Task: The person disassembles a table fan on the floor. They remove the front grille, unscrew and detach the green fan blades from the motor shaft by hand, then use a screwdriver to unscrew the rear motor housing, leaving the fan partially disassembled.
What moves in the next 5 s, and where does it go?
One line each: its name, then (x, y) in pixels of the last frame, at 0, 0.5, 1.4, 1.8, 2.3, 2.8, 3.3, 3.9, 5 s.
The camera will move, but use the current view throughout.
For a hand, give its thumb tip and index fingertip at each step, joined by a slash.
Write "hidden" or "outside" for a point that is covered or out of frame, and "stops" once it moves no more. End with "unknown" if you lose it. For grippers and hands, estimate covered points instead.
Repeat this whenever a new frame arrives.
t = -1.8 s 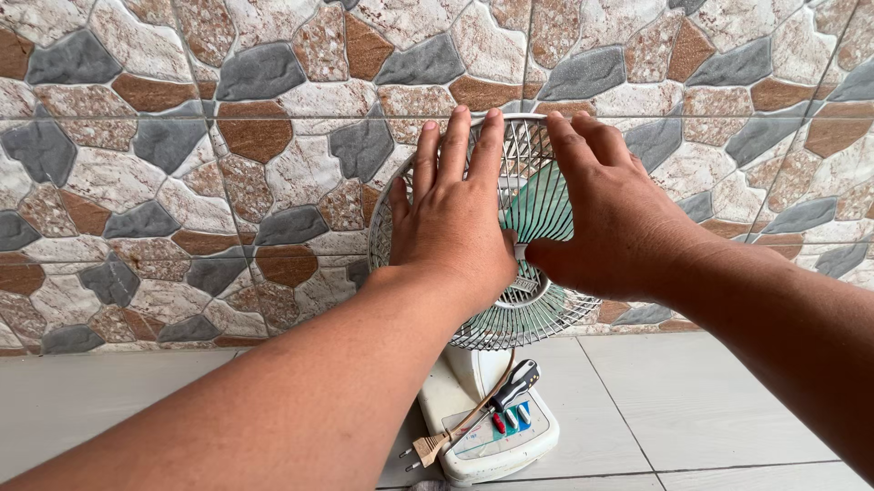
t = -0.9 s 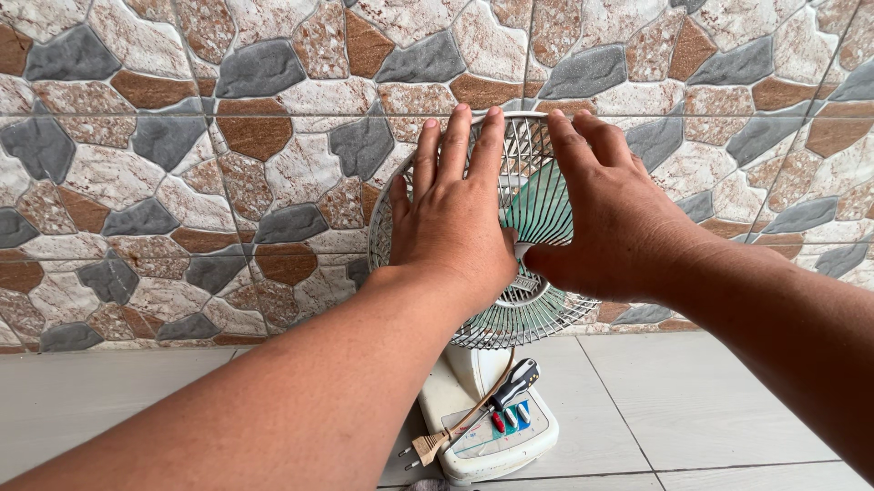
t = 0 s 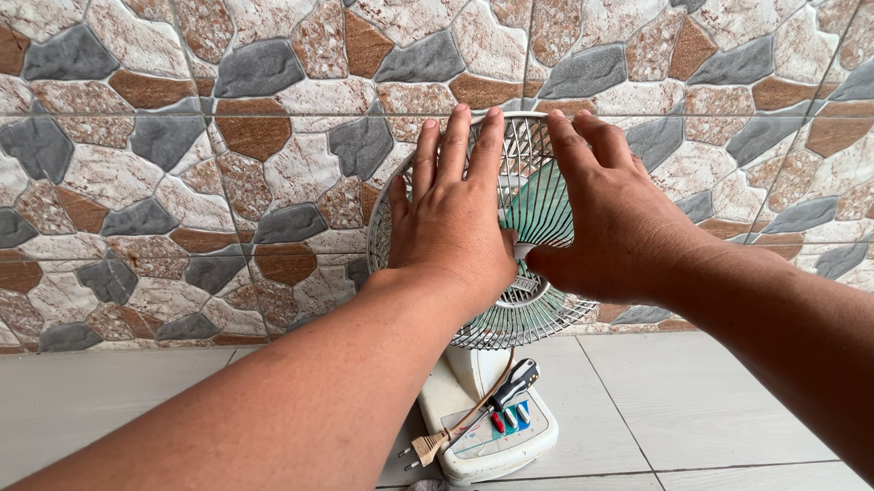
left hand: (504, 238)/(493, 105) (503, 239)/(496, 104) (488, 205)/(434, 118) (388, 179)/(388, 172) (422, 168)/(408, 183) (414, 165)/(402, 181) (411, 161)/(399, 174) (441, 166)/(415, 173) (450, 145)/(413, 191)
right hand: (536, 265)/(560, 104) (532, 265)/(560, 103) (534, 248)/(564, 114) (526, 180)/(530, 144) (491, 168)/(488, 148) (484, 137)/(478, 114) (502, 120)/(524, 110) (507, 114)/(530, 109) (511, 115)/(525, 110)

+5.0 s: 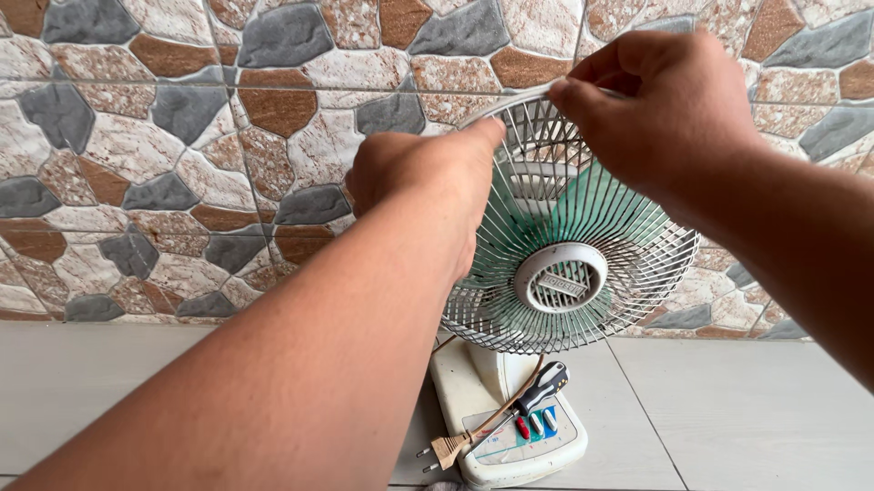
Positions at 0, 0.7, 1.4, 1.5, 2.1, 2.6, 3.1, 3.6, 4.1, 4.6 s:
left hand: (494, 126)/(447, 177) (491, 160)/(450, 176) (499, 129)/(461, 163) (497, 138)/(455, 168) (480, 136)/(447, 133) (472, 190)/(428, 162) (456, 146)/(434, 139) (482, 154)/(465, 162) (493, 90)/(470, 130) (500, 134)/(469, 176)
right hand: (564, 94)/(579, 89) (620, 128)/(628, 124) (617, 132)/(631, 148) (615, 140)/(634, 165) (627, 148)/(623, 147) (647, 165)/(666, 135) (640, 127)/(677, 101) (595, 130)/(638, 119) (616, 103)/(642, 97) (599, 80)/(638, 73)

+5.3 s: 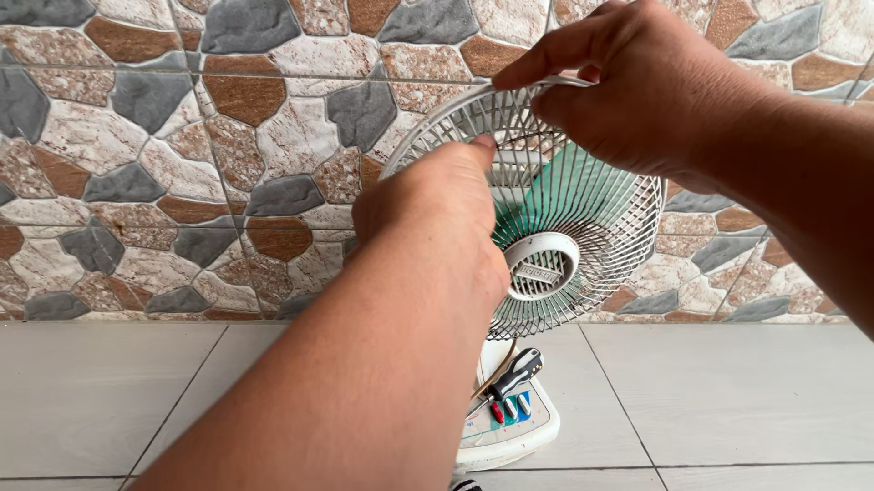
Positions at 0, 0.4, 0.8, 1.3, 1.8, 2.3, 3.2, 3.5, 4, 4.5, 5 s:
white wire front grille: (535, 235) (531, 238) (535, 242) (521, 236) (513, 233) (512, 234) (690, 391) (691, 446) (682, 463) (662, 437) (660, 430)
left hand: (476, 134)/(449, 174) (442, 180)/(424, 190) (470, 129)/(449, 135) (469, 94)/(438, 142) (465, 74)/(439, 121) (419, 83)/(406, 122) (513, 310)/(501, 318) (531, 370)/(536, 353) (559, 436)/(546, 405) (571, 441)/(544, 422) (589, 439)/(524, 422)
right hand: (537, 106)/(505, 83) (508, 113)/(535, 89) (507, 114)/(539, 101) (662, 156)/(650, 132) (655, 187)/(649, 172) (704, 189)/(665, 192) (838, 330)/(765, 357) (861, 408)/(834, 388) (803, 474)/(789, 448) (767, 457)/(760, 439) (755, 452)/(763, 439)

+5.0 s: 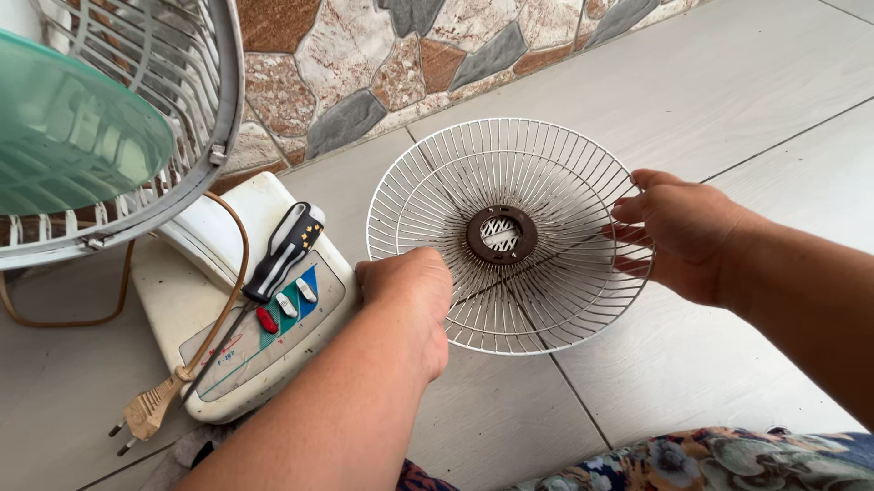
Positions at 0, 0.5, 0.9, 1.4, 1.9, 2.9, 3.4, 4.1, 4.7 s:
green fan blades: (55, 130) (55, 130) (55, 130) (55, 130) (55, 130) outside outside outside outside
left hand: (436, 273)/(372, 278) (429, 241)/(412, 246) (357, 235)/(351, 233) (41, 235)/(113, 211) outside outside outside (14, 46)/outside (12, 63)/outside
right hand: (620, 206)/(633, 181) (599, 213)/(645, 170) (513, 195)/(561, 128) (216, 160)/(298, 87) outside outside (32, 1)/outside (50, 5)/outside (49, 34)/outside

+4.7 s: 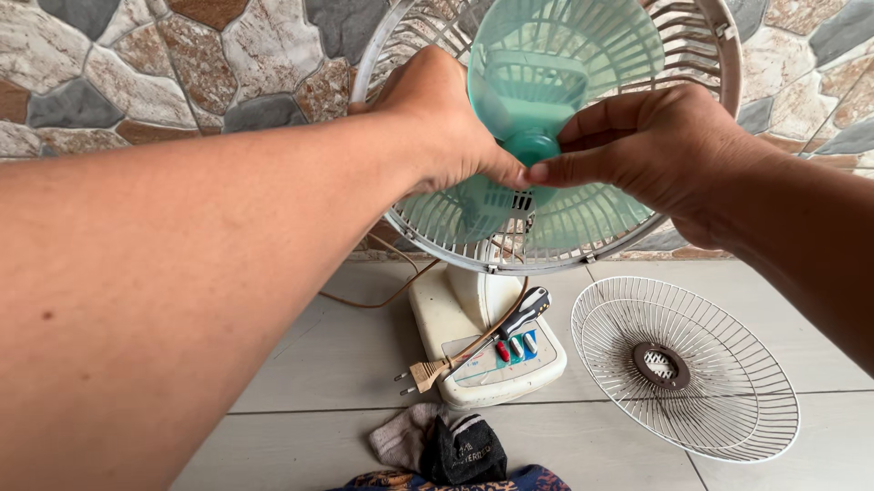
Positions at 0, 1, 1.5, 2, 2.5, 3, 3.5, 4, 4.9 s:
left hand: (525, 189)/(466, 110) (516, 200)/(474, 91) (515, 162)/(505, 121) (508, 139)/(478, 107) (498, 134)/(423, 71) (512, 185)/(432, 176) (492, 142)/(439, 86) (485, 175)/(411, 66) (448, 121)/(364, 50)
right hand: (543, 182)/(562, 147) (541, 187)/(547, 157) (566, 185)/(560, 151) (575, 164)/(575, 135) (589, 190)/(599, 175) (546, 231)/(564, 201) (595, 142)/(626, 119) (569, 164)/(576, 142) (635, 139)/(633, 153)

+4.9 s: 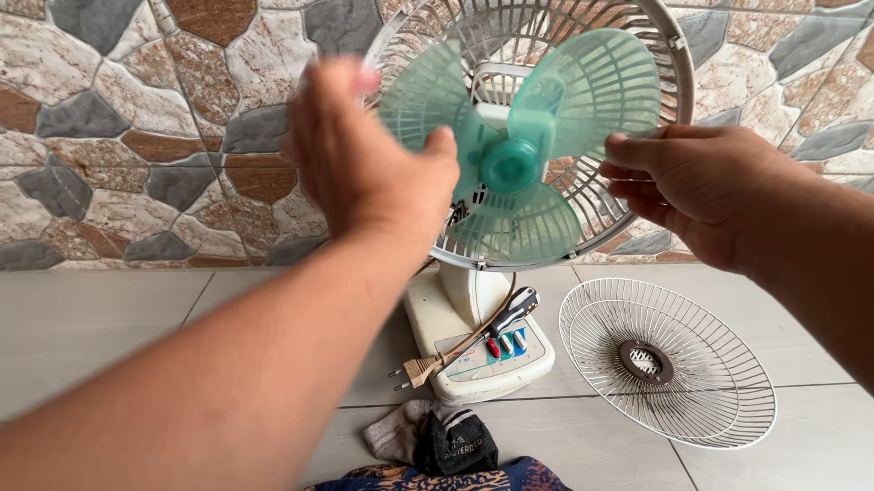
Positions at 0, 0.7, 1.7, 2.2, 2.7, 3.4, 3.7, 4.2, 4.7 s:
left hand: (438, 127)/(361, 61) (480, 168)/(461, 173) (485, 148)/(414, 121) (489, 178)/(471, 138) (502, 192)/(492, 120) (510, 189)/(487, 120) (510, 187)/(500, 119) (511, 187)/(507, 120) (515, 189)/(505, 124)
right hand: (612, 144)/(611, 157) (611, 107)/(657, 48) (556, 167)/(557, 147) (539, 161)/(550, 142) (529, 178)/(533, 149) (524, 182)/(524, 157) (525, 181)/(508, 151) (526, 184)/(509, 154) (532, 178)/(526, 153)

